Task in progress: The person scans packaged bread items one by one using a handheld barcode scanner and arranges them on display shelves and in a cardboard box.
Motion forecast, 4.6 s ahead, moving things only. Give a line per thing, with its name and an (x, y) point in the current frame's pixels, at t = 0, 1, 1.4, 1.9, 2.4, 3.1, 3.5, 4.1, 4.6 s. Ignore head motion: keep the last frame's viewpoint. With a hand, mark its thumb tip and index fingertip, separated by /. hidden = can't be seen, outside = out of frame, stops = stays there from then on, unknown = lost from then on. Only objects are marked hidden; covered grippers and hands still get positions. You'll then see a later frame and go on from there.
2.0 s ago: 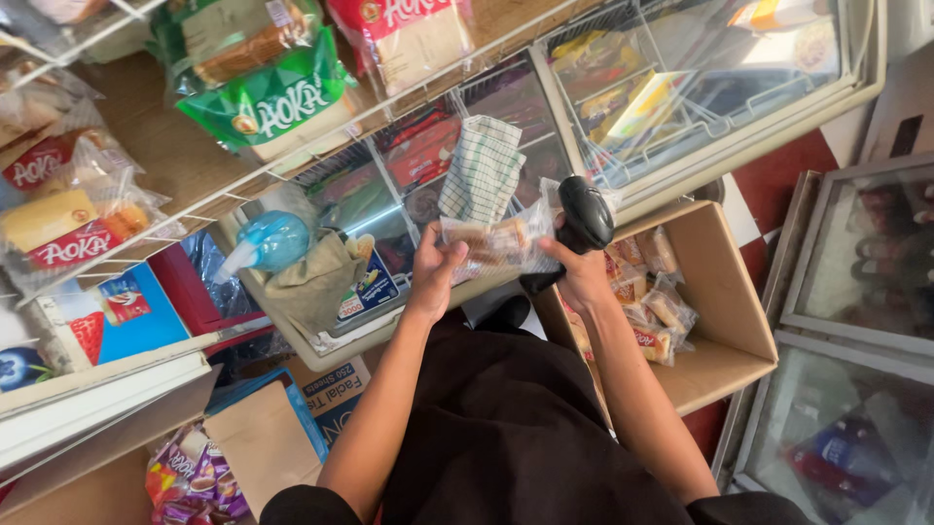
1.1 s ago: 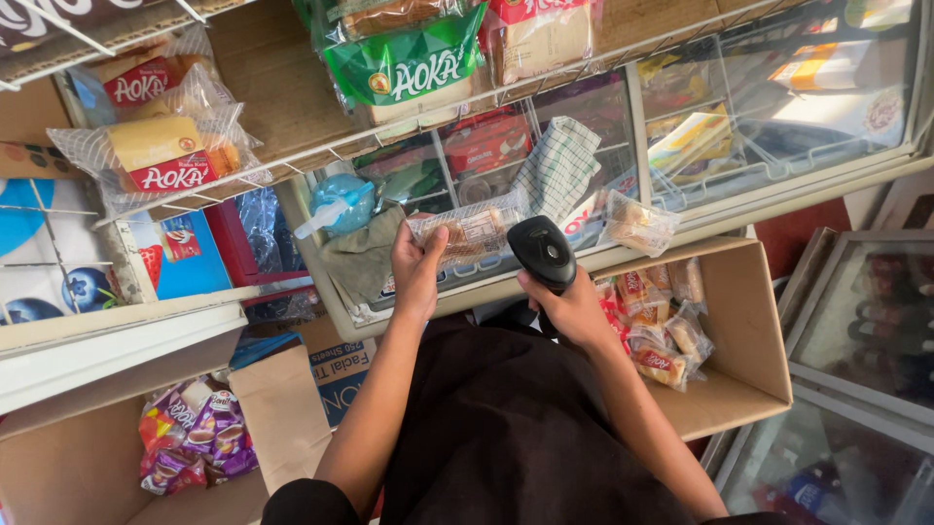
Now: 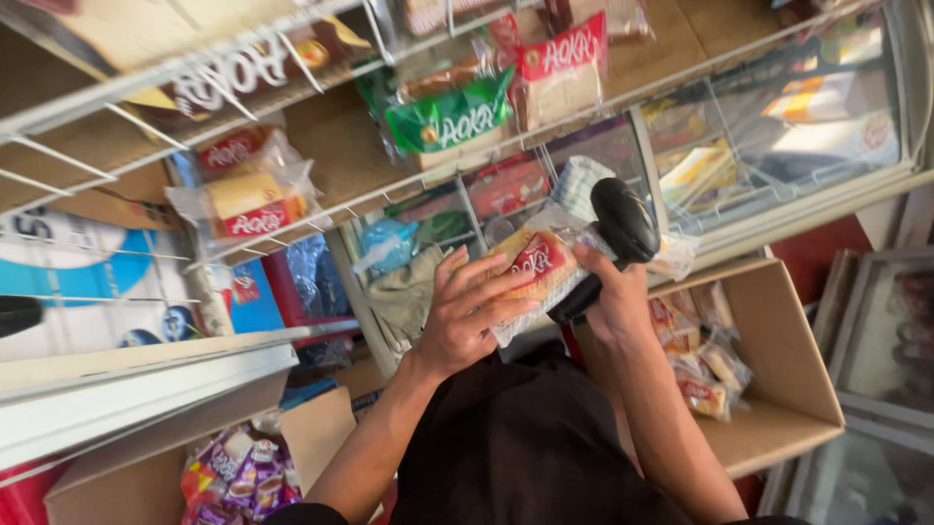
black handheld barcode scanner: (620, 226) hidden hidden hidden hidden (649, 260) (690, 261) (687, 245) (662, 238)
wrapped Aoka bread with red label: (673, 254) (673, 254) (673, 254) (673, 254) (673, 254) (673, 254) (673, 254) (629, 221) (594, 200)

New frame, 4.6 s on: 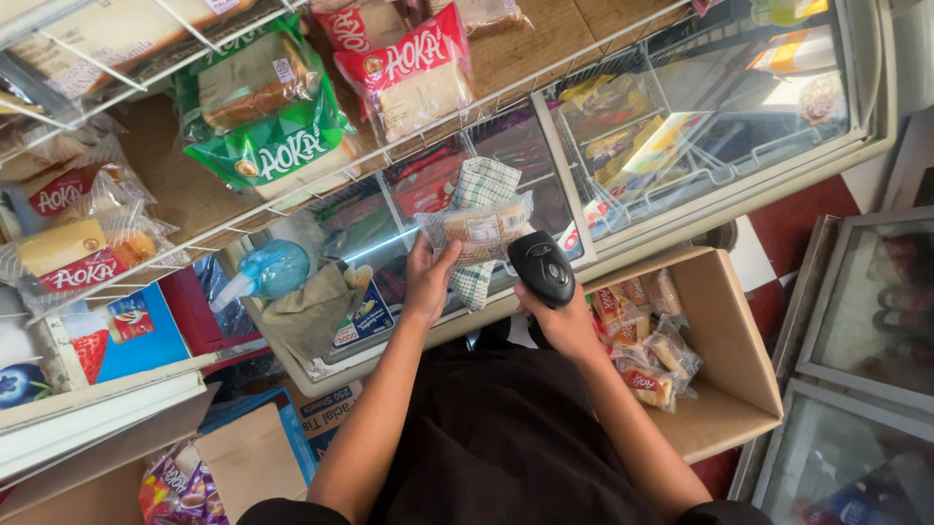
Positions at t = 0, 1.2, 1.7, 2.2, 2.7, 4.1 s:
black handheld barcode scanner: (541, 270) (540, 219) (501, 258) (496, 239) (460, 128) hidden
wrapped Aoka bread with red label: (474, 229) (467, 254) (373, 239) (371, 270) (246, 306) hidden
left hand: (457, 244)/(449, 217) (449, 296)/(459, 279) (366, 270)/(348, 236) (381, 308)/(358, 274) (300, 394)/(203, 340) unknown
right hand: (516, 289)/(522, 288) (507, 236)/(523, 199) (475, 294)/(479, 285) (468, 266)/(465, 228) (358, 233)/(385, 99) unknown

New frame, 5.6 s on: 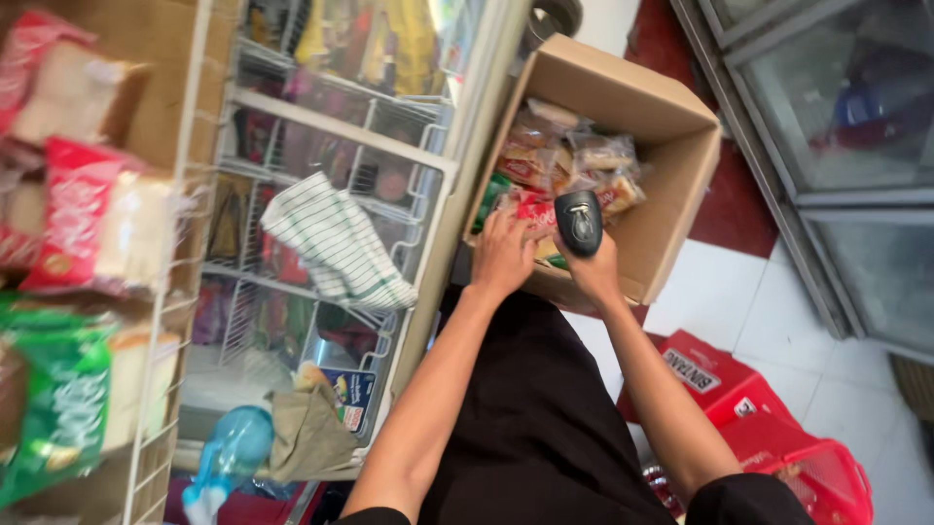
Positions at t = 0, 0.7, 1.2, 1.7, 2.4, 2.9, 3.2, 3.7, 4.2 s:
black handheld barcode scanner: (578, 223) (553, 190) (572, 152) (575, 156) (513, 204) (428, 250) (402, 276) (428, 292) (422, 342)
wrapped Aoka bread with orange label: (603, 153) (603, 153) (616, 148) (544, 195) (462, 239) (382, 280) (368, 286) (369, 280) (365, 274)
left hand: (532, 243)/(528, 221) (555, 207)/(543, 212) (548, 206)/(535, 209) (562, 207)/(528, 163) (469, 258)/(452, 208) (371, 329)/(360, 304) (360, 343)/(345, 321) (360, 340)/(359, 306) (371, 330)/(356, 304)
right hand: (557, 237)/(567, 230) (552, 211)/(553, 196) (579, 171)/(578, 140) (562, 180)/(564, 166) (498, 247)/(499, 226) (411, 303)/(411, 283) (388, 331)/(391, 306) (404, 331)/(411, 323) (417, 375)/(417, 368)

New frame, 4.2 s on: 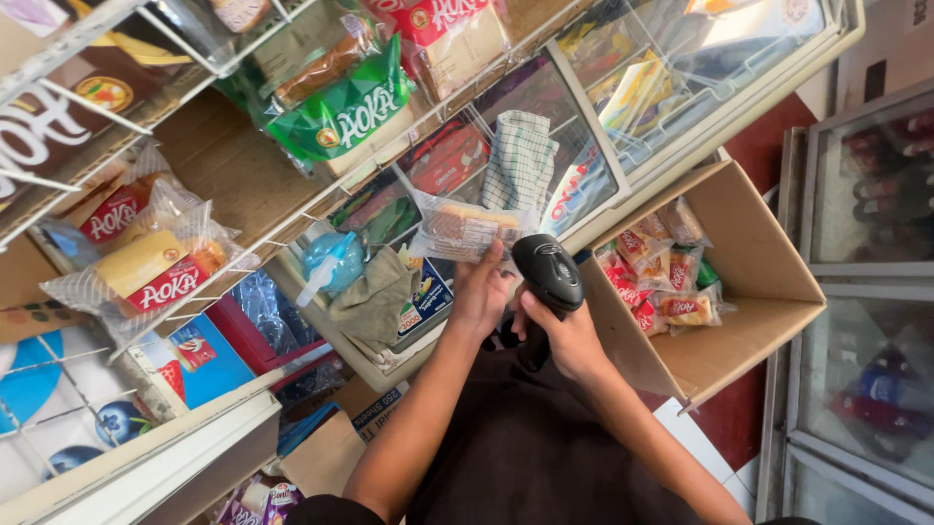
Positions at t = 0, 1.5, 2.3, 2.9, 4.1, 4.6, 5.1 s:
black handheld barcode scanner: (547, 274) hidden hidden (648, 269) (675, 298) (717, 295) (739, 277)
wrapped Aoka bread with red label: (689, 308) hidden hidden hidden hidden (645, 284) (655, 261)

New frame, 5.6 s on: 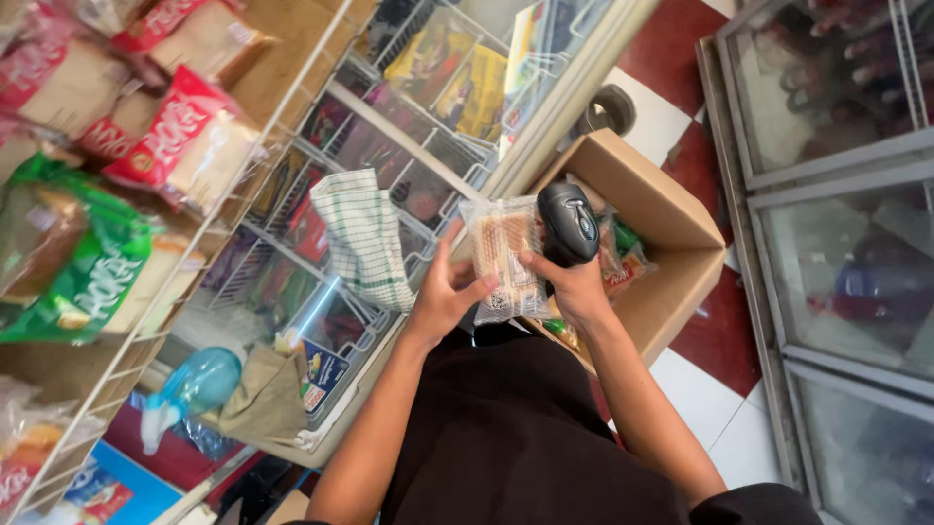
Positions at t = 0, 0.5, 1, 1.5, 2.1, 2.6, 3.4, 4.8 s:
black handheld barcode scanner: (568, 225) (516, 263) (497, 262) (451, 141) hidden hidden (550, 240) (582, 238)
wrapped Aoka bread with red label: (505, 258) (410, 242) (384, 274) (309, 289) hidden hidden hidden hidden
left hand: (491, 281)/(466, 227) (425, 260)/(422, 232) (408, 274)/(366, 252) (249, 355)/(227, 387) unknown
right hand: (525, 256)/(543, 224) (489, 283)/(487, 282) (465, 294)/(459, 274) (413, 221)/(401, 152) unknown

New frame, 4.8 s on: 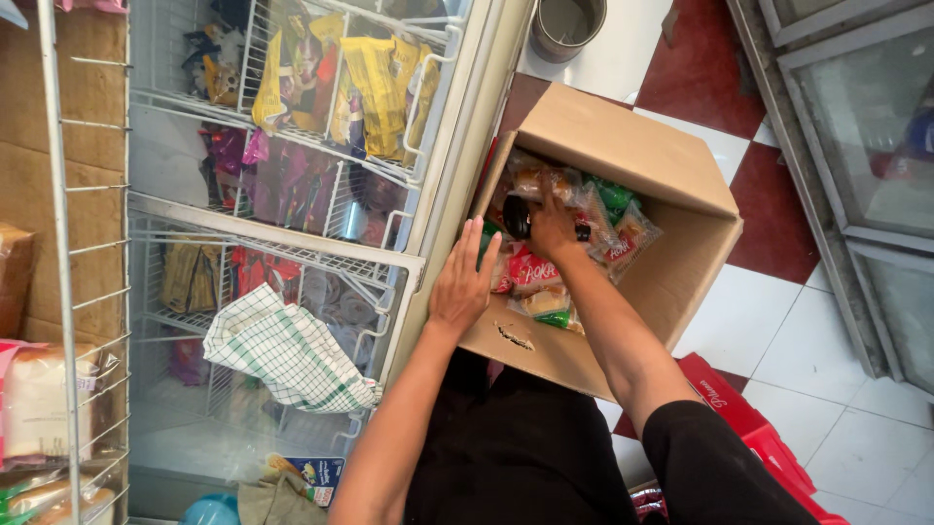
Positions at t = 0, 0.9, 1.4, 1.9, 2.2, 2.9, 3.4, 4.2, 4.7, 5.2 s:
black handheld barcode scanner: (520, 217) (546, 278) (398, 313) (298, 408) (287, 445) outside outside hidden hidden hidden
wrapped Aoka bread with orange label: (543, 181) (484, 291) (337, 356) (179, 489) (159, 509) outside outside hidden hidden hidden
left hand: (482, 263)/(495, 231) (480, 314)/(456, 246) (330, 388)/(310, 341) (228, 507)/(158, 474) (203, 519)/(125, 501) outside outside unknown
right hand: (532, 236)/(526, 200) (523, 317)/(516, 277) (370, 364)/(378, 327) (279, 446)/(281, 414) (268, 466)/(274, 453) outside/(242, 524) outside unknown

